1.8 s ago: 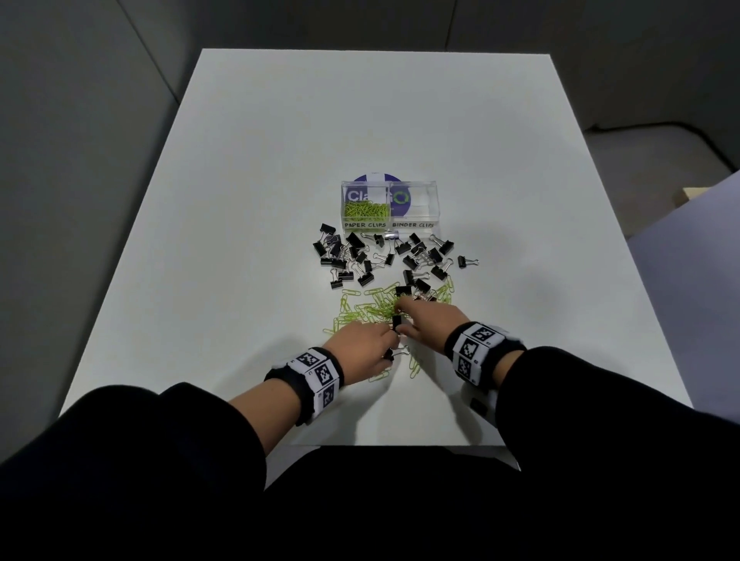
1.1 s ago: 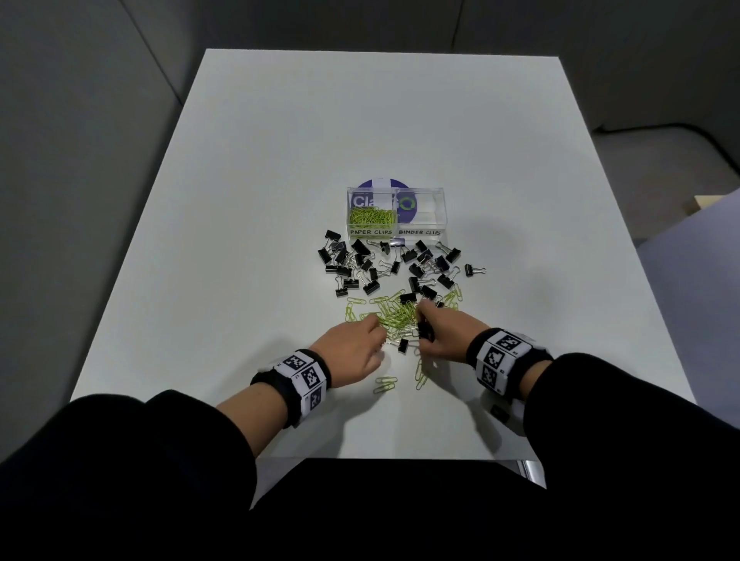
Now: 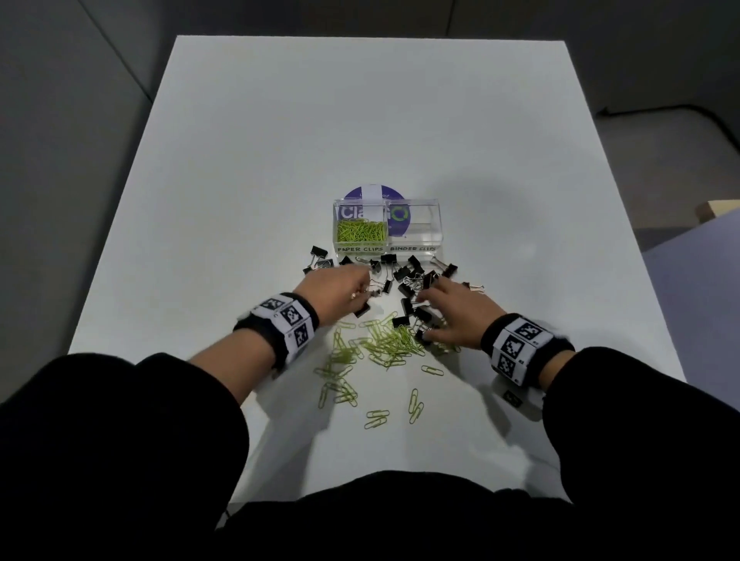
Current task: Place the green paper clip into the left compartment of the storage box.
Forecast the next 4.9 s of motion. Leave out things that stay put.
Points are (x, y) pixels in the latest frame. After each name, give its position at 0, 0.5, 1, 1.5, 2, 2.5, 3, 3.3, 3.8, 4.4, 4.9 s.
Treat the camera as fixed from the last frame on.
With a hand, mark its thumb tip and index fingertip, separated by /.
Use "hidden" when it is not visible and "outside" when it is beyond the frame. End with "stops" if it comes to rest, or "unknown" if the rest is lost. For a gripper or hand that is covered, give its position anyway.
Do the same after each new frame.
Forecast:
black binder clip: (423, 337) (424, 331) (425, 328) (428, 325) (458, 274) hidden hidden hidden hidden hidden hidden
black binder clip: (400, 322) (400, 322) (395, 326) (399, 327) (381, 304) (373, 300) (346, 272) hidden hidden hidden hidden
black binder clip: hidden hidden hidden hidden (432, 340) (432, 340) (433, 343) (434, 344) (436, 347) (410, 366) (428, 333)
left hand: (369, 286)/(364, 285) (385, 294)/(392, 285) (388, 323)/(404, 315) (402, 325)/(409, 311) (393, 310)/(391, 285) (377, 308)/(378, 293) (349, 275)/(352, 262) (338, 323)/(346, 311) (328, 376)/(332, 365) (329, 394)/(341, 349) (353, 335)/(353, 316)
right hand: (419, 334)/(415, 295) (420, 344)/(413, 307) (423, 337)/(419, 318) (424, 332)/(424, 323) (451, 273)/(449, 271) (421, 308)/(418, 303) (409, 335)/(386, 303) (406, 349)/(393, 332) (443, 343)/(444, 312) (424, 362)/(422, 340) (419, 333)/(420, 322)

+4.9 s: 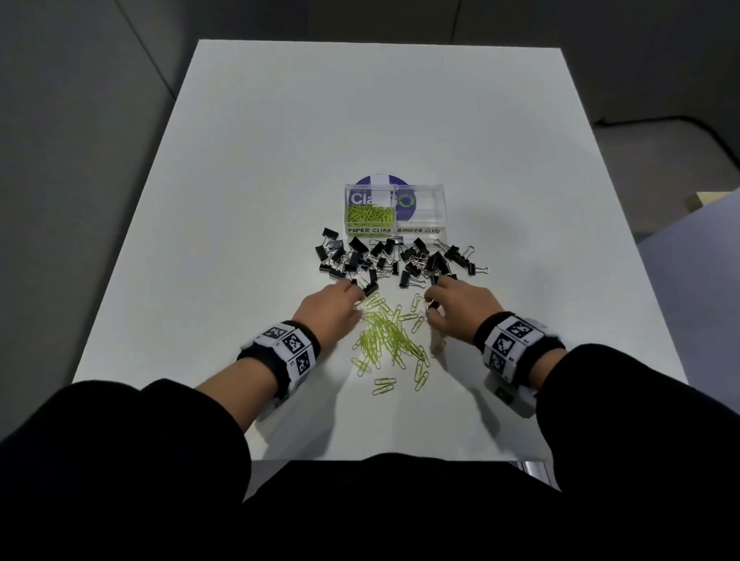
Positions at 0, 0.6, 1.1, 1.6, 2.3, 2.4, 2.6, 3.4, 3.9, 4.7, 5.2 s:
black binder clip: (434, 305) (440, 257) hidden hidden hidden hidden hidden hidden hidden hidden hidden
bunch of green paper clips: hidden hidden hidden hidden hidden hidden (437, 324) (414, 340) (410, 335) (414, 335) (407, 332)
left hand: (363, 307)/(363, 291) (351, 287)/(351, 289) (371, 302)/(375, 293) (400, 280)/(401, 278) (367, 309)/(372, 297) (365, 323)/(373, 299) (364, 356)/(373, 309) (387, 363)/(394, 312) (386, 355)/(396, 311) (382, 350)/(392, 305) (386, 340)/(390, 312)
right hand: (425, 304)/(426, 297) (434, 259)/(441, 252) (419, 286)/(414, 279) (414, 289)/(409, 290) (437, 287)/(429, 280) (444, 288)/(438, 282) (461, 312)/(458, 307) (414, 336)/(406, 306) (408, 321)/(401, 297) (418, 356)/(415, 313) (405, 349)/(407, 321)

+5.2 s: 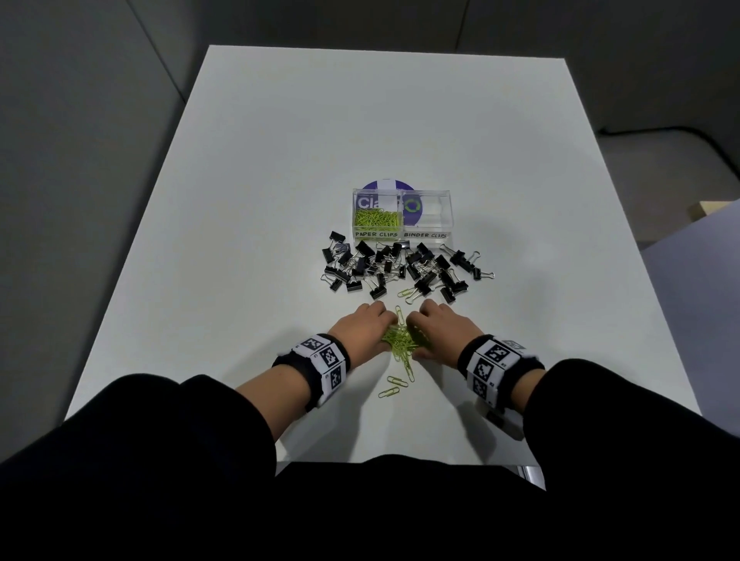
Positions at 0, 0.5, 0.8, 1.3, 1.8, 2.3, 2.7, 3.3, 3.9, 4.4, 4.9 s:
bunch of green paper clips: (391, 337) (389, 332) (388, 330) (380, 320) (403, 292) (374, 139) (386, 180) hidden hidden hidden hidden
bunch of green paper clips: (413, 335) (416, 334) (415, 330) (432, 323) (430, 310) (378, 189) hidden hidden hidden hidden hidden
bunch of green paper clips: hidden hidden hidden hidden hidden (385, 340) (385, 340) (385, 340) (389, 339) (391, 350) (401, 347)
bunch of green paper clips: hidden hidden hidden hidden hidden (439, 340) (439, 340) (439, 340) (439, 340) (423, 342) (429, 339)
left hand: (392, 344)/(395, 316) (388, 332)/(389, 321) (387, 329)/(387, 321) (383, 317)/(386, 313) (398, 291)/(403, 287) (368, 138)/(374, 134) (380, 180)/(384, 178) (403, 297)/(398, 294) (394, 352)/(394, 315) (387, 368)/(389, 335) (389, 344)/(401, 323)
right hand: (411, 353)/(413, 325) (416, 339)/(412, 324) (417, 340)/(412, 317) (431, 326)/(421, 313) (433, 303)/(429, 305) (388, 182)/(383, 183) (399, 208)/(393, 207) (440, 320)/(423, 304) (434, 301)/(427, 292) (431, 381)/(422, 335) (434, 353)/(431, 321)

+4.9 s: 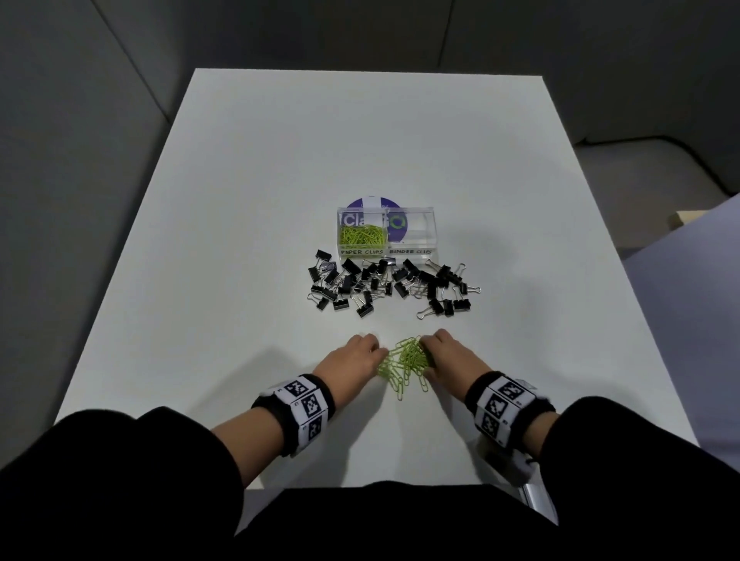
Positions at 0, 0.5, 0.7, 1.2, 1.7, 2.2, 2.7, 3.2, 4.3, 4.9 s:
bunch of green paper clips: (387, 365) (388, 358) (383, 355) (371, 343) (350, 225) (361, 220) hidden hidden hidden hidden
bunch of green paper clips: (416, 356) (404, 357) (407, 352) (406, 342) (389, 222) (374, 224) hidden hidden hidden hidden
bunch of green paper clips: hidden hidden hidden hidden (358, 352) (358, 352) (358, 352) (361, 356) (389, 348) (378, 337)
bunch of green paper clips: hidden hidden hidden hidden (420, 353) (420, 353) (420, 353) (420, 355) (406, 346) (410, 324)
left hand: (376, 363)/(388, 341) (387, 361)/(391, 336) (377, 355)/(384, 339) (362, 337)/(370, 337) (346, 232)/(351, 230) (355, 214)/(361, 216) (356, 225)/(370, 216) (361, 368)/(358, 349) (383, 350)/(389, 337) (371, 337)/(373, 337)
right hand: (421, 370)/(418, 337) (404, 377)/(399, 338) (410, 358)/(403, 342) (409, 339)/(405, 336) (388, 224)/(384, 220) (384, 224)/(380, 223) (412, 317)/(409, 310) (426, 371)/(425, 344) (419, 343)/(415, 338) (419, 323)/(418, 324)

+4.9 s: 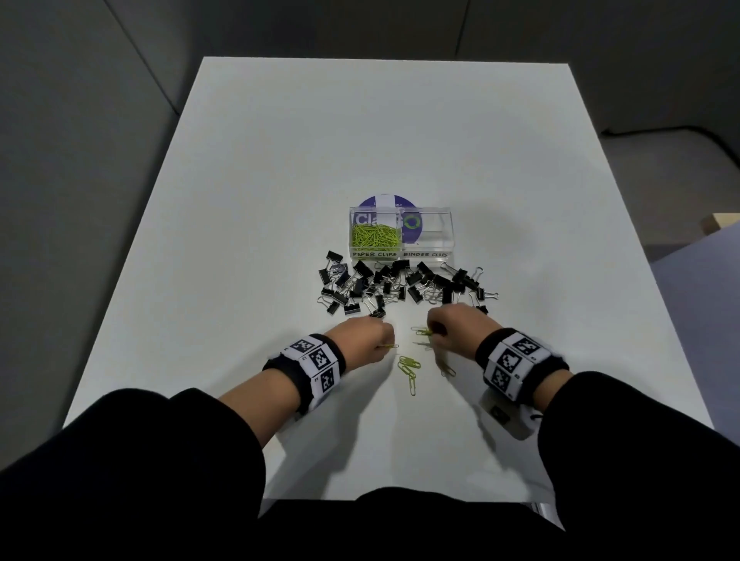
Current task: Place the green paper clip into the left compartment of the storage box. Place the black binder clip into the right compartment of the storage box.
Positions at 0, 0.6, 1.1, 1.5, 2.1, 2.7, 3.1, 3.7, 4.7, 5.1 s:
bunch of green paper clips: (391, 345) (372, 215) hidden hidden hidden hidden hidden hidden hidden hidden
bunch of green paper clips: (424, 332) (381, 221) hidden hidden hidden hidden hidden hidden hidden hidden
bunch of green paper clips: (409, 369) (409, 369) (409, 369) (409, 369) (415, 383) (418, 355) (371, 233) (387, 232) hidden hidden
bunch of green paper clips: (445, 367) (445, 367) (443, 365) (434, 361) (449, 355) (447, 351) (413, 250) hidden hidden hidden
bunch of black binder clips: hidden hidden hidden hidden hidden hidden hidden (345, 302) (358, 328) (365, 330)
bunch of black binder clips: hidden hidden hidden hidden hidden hidden hidden (462, 308) (453, 334) (439, 326)
left hand: (384, 344)/(385, 344) (370, 205)/(371, 211) (392, 325)/(379, 323) (383, 349)/(380, 344) (398, 389)/(404, 377) (410, 347)/(418, 345) (366, 230)/(374, 224) (378, 224)/(377, 235) (363, 348)/(344, 289) (367, 354)/(353, 289)
right hand: (433, 330)/(432, 331) (386, 222)/(377, 221) (444, 362)/(460, 359) (441, 357)/(448, 359) (456, 354)/(459, 350) (454, 348)/(456, 349) (413, 248)/(410, 249) (452, 242)/(448, 244) (449, 299)/(468, 265) (433, 347)/(451, 280)

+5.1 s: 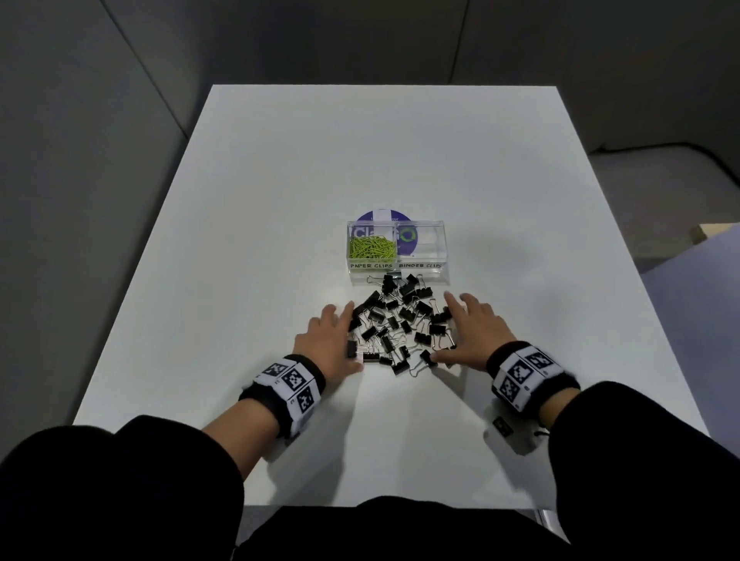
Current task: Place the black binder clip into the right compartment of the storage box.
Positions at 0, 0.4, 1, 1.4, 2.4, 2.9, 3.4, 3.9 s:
bunch of black binder clips: (362, 339) (371, 335) (371, 339) (368, 333) (422, 245) stops
bunch of black binder clips: (434, 334) (430, 335) (418, 331) (425, 326) (413, 268) (407, 240) stops
bunch of black binder clips: hidden hidden hidden (375, 297) (381, 303) (384, 306) (386, 309) (380, 308)
bunch of black binder clips: hidden hidden hidden hidden (425, 326) (416, 328) (410, 319) (411, 315)
left hand: (364, 362)/(351, 299) (371, 359)/(371, 311) (368, 346)/(378, 325) (366, 337)/(376, 322) (419, 231)/(433, 218) (386, 317)/(393, 280) (388, 328)/(391, 296) (382, 317)/(383, 306)
right hand: (428, 355)/(445, 290) (423, 368)/(430, 304) (431, 338)/(420, 318) (430, 331)/(420, 325) (456, 296)/(455, 285) (413, 352)/(417, 283) (415, 351)/(407, 295) (415, 321)/(408, 303)

